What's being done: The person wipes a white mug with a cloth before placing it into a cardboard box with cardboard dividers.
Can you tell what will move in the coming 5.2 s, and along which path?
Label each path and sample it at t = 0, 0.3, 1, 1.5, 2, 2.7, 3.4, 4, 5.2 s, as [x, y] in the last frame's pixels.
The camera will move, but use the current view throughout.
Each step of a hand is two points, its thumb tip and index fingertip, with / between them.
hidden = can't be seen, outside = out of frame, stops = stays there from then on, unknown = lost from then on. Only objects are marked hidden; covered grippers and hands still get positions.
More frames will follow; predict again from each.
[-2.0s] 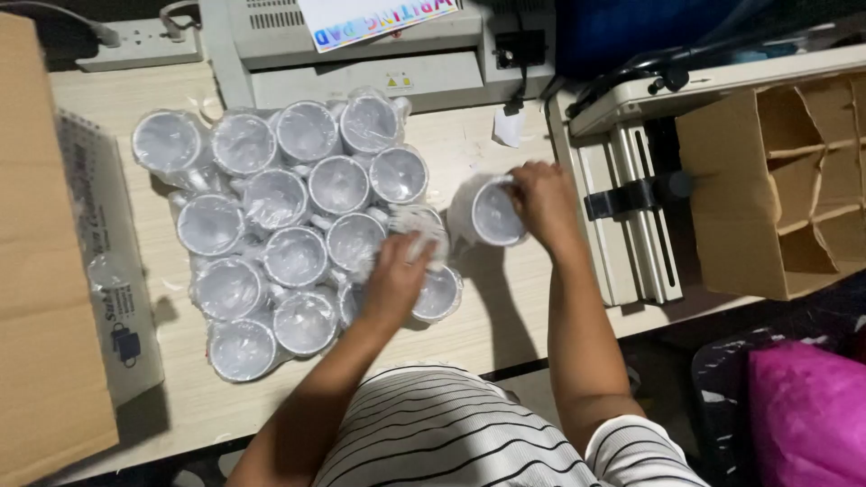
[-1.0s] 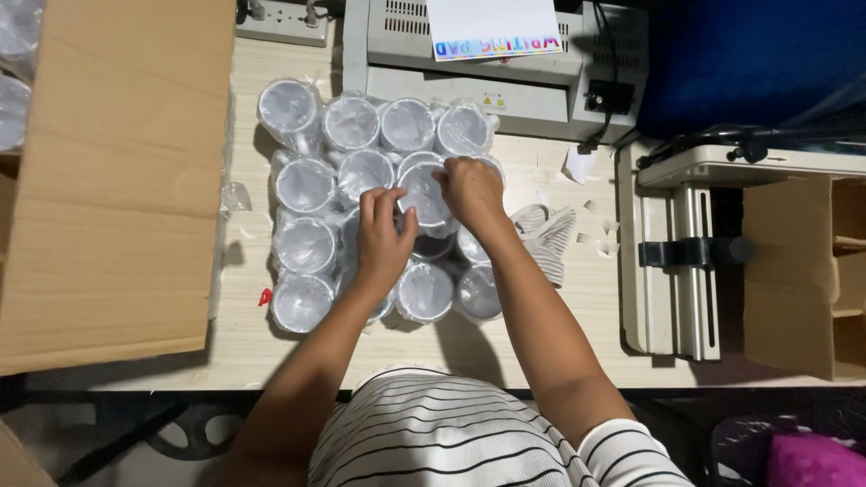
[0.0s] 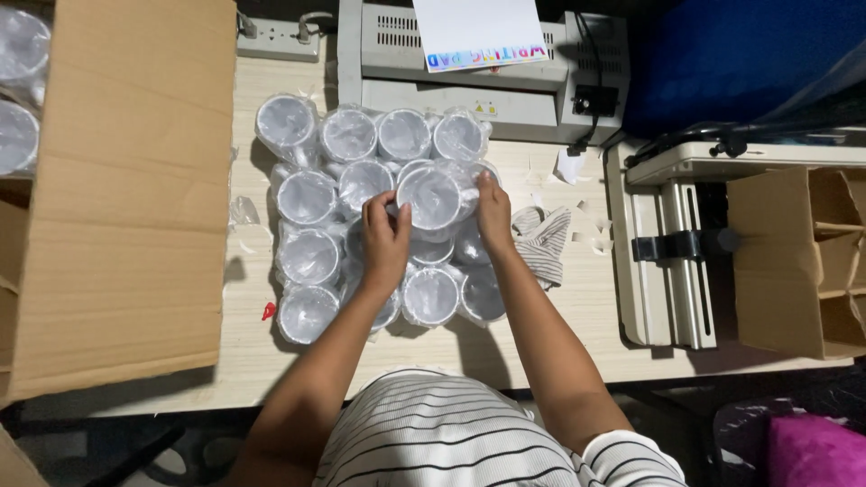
white mug: [432, 200] [438, 202] [438, 203] [440, 203] [439, 200] [440, 200] [467, 204] [476, 221] [445, 217]
clear plastic bag: [437, 200] [445, 202] [445, 210] [451, 208] [447, 227] [446, 230] [435, 213] [400, 141] [394, 138]
left hand: [408, 207]/[393, 193] [398, 208]/[395, 210] [391, 227]/[393, 213] [407, 220]/[402, 208] [411, 234]/[407, 225] [448, 221]/[409, 175] [411, 228]/[416, 187] [394, 185]/[358, 149] [459, 255]/[415, 194]
right hand: [486, 175]/[476, 177] [487, 213]/[487, 198] [469, 240]/[471, 241] [488, 210]/[493, 212] [476, 239]/[474, 224] [467, 195]/[466, 183] [488, 192]/[486, 204] [502, 206]/[498, 220] [561, 252]/[570, 240]

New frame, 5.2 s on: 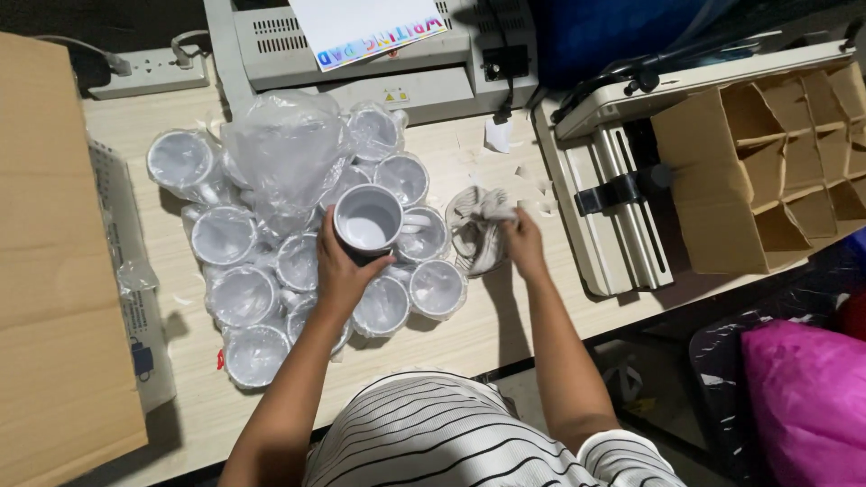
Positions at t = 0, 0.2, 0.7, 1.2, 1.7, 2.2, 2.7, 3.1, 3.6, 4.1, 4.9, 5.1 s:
white mug: [368, 222] [367, 217] [367, 217] [367, 217] [367, 217] [367, 217] [367, 217] [365, 216] [362, 224] [349, 211] [370, 200] [369, 208]
striped cloth: [478, 227] [496, 211] [500, 210] [450, 207] [443, 212] [431, 188] [354, 248] [347, 228] [366, 278] [353, 289] [417, 232] [373, 277]
left hand: [391, 258]/[326, 208] [376, 251]/[320, 212] [455, 219]/[468, 191] [414, 177]/[428, 173] [379, 189]/[400, 186] [386, 200]/[374, 173] [309, 210]/[309, 201] [331, 250]/[337, 240] [329, 205]/[341, 195] [298, 204]/[342, 188] [290, 192]/[317, 171] [316, 200]/[317, 173]
right hand: [503, 223]/[510, 207] [543, 195]/[527, 177] [535, 167]/[512, 159] [482, 214]/[469, 185] [506, 186]/[491, 156] [462, 206]/[492, 124] [368, 290]/[356, 235] [380, 249]/[390, 238] [371, 298]/[346, 281] [391, 229]/[349, 234] [367, 261]/[372, 241] [369, 269]/[363, 228]

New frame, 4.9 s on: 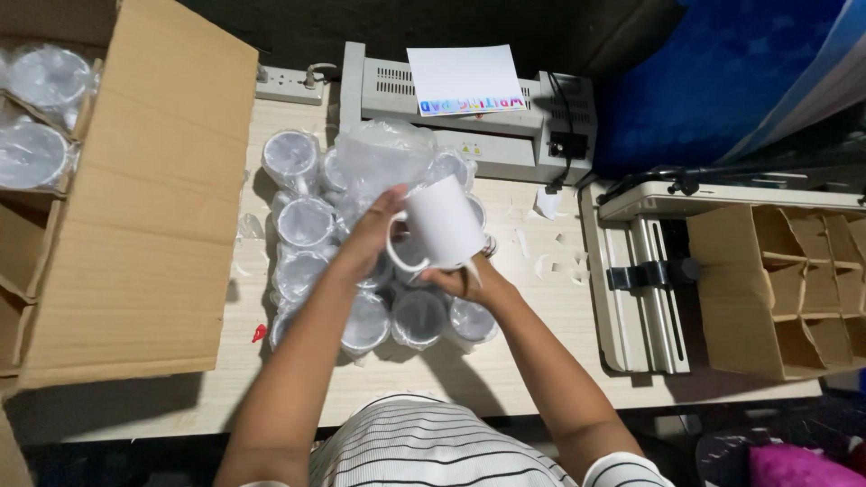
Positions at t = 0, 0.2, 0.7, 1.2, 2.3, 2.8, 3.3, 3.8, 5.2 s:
white mug: [442, 222] [441, 228] [434, 223] [428, 223] [428, 215] [427, 220] [413, 233] [437, 247] [423, 235]
striped cloth: [474, 260] [429, 287] [464, 267] [460, 267] [473, 239] [460, 258] [439, 294] [456, 288] [456, 210]
left hand: [388, 195]/[404, 188] [405, 208]/[403, 190] [420, 206]/[405, 186] [407, 202]/[387, 181] [391, 210]/[384, 191] [371, 211]/[382, 188] [372, 215]/[415, 212] [408, 224]/[441, 223] [442, 248]/[431, 255]
right hand: [425, 274]/[426, 261] [428, 279]/[425, 246] [411, 277]/[418, 250] [408, 275]/[410, 242] [398, 266]/[399, 235] [403, 270]/[411, 233] [473, 237]/[438, 215] [475, 205]/[454, 224] [459, 213]/[458, 201]

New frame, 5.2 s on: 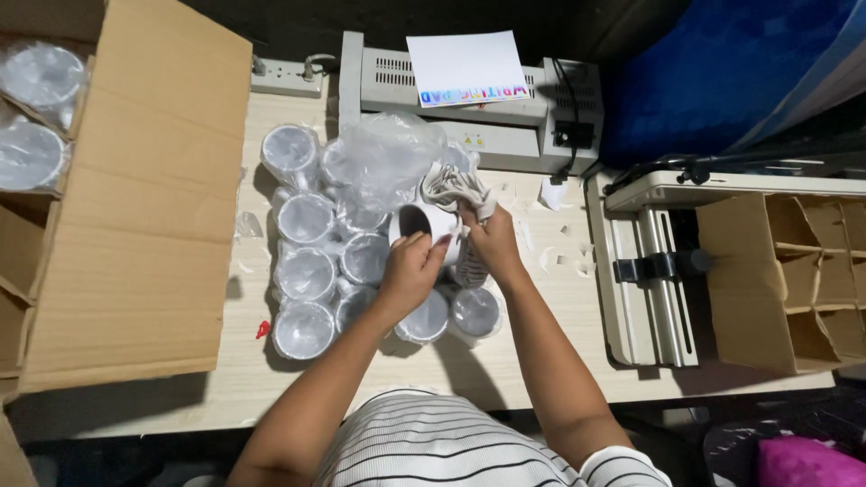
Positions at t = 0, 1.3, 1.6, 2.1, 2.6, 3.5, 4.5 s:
white mug: [425, 233] [429, 200] [440, 201] [447, 217] [447, 234] [426, 219] [425, 214]
striped cloth: [459, 206] [443, 204] [489, 212] [443, 266] [489, 188] [452, 203] [487, 205]
left hand: [445, 246]/[434, 252] [414, 221]/[424, 231] [408, 214]/[435, 206] [394, 211]/[422, 209] [409, 217]/[446, 225] [409, 213]/[408, 207] [440, 223]/[380, 187]
right hand: [462, 208]/[461, 196] [428, 234]/[433, 211] [465, 230]/[455, 215] [474, 207]/[454, 203] [496, 176]/[475, 191] [479, 204]/[465, 226] [523, 186]/[485, 173]

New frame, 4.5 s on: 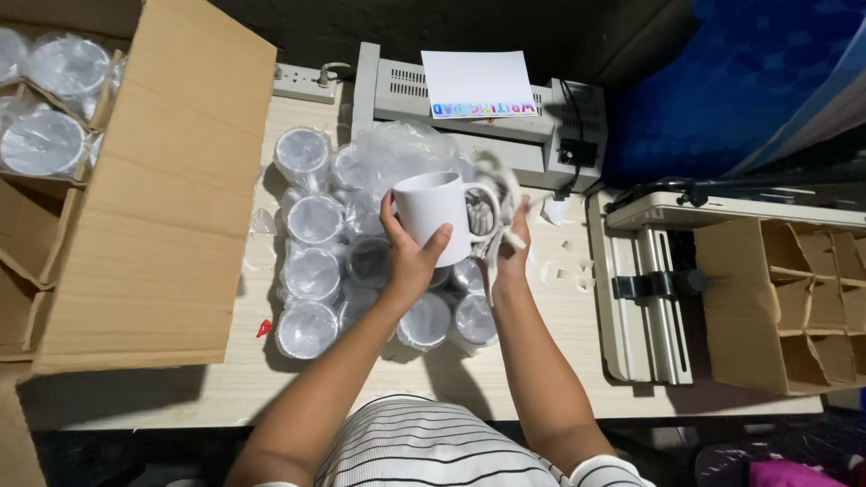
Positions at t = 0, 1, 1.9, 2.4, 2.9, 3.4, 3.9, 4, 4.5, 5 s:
white mug: [433, 219] [443, 217] [435, 237] [446, 235] [440, 237] [440, 236] [445, 233] [435, 236] stops
striped cloth: [492, 214] [498, 227] [468, 277] [473, 294] [432, 307] hidden hidden hidden [461, 296] [418, 306]
left hand: [448, 229]/[390, 192] [427, 226]/[410, 201] [391, 213]/[417, 211] [400, 208]/[421, 192] [411, 220]/[409, 198] [411, 236]/[409, 198] [370, 210]/[412, 192] [366, 201]/[408, 193] [381, 208]/[408, 184] [407, 220]/[406, 188]
right hand: [528, 197]/[492, 183] [489, 205]/[475, 203] [465, 240]/[461, 271] [494, 241]/[453, 251] [416, 285]/[418, 255] [410, 290]/[416, 252] [424, 286]/[430, 240] [411, 297]/[415, 252] [445, 253]/[439, 236] [408, 275]/[412, 237]

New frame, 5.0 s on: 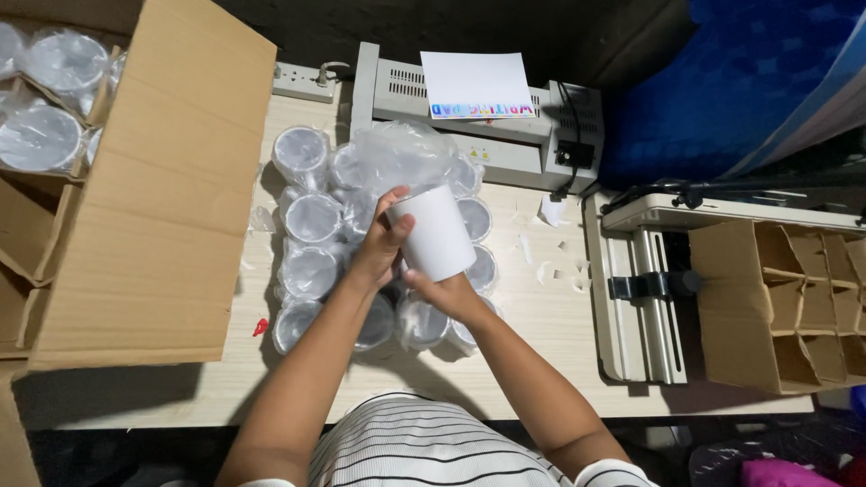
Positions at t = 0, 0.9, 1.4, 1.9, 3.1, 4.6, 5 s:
white mug: [433, 234] [465, 261] [454, 225] [451, 208] [438, 235] [431, 239] [427, 235]
striped cloth: [418, 306] [510, 256] [489, 236] [486, 244] [490, 264] [522, 285] [522, 285]
clear plastic bag: [402, 160] [402, 160] [402, 160] [402, 160] [402, 160] [422, 160] [405, 172]
left hand: [408, 220]/[406, 189] [430, 234]/[443, 245] [404, 234]/[421, 240] [405, 227]/[415, 241] [410, 253]/[412, 250] [399, 167]/[386, 180] [403, 209]/[389, 215]
right hand: [408, 275]/[412, 237] [496, 201]/[494, 215] [505, 214]/[496, 222] [498, 241]/[478, 241] [514, 231]/[499, 245] [444, 262]/[425, 280] [424, 247]/[397, 261]

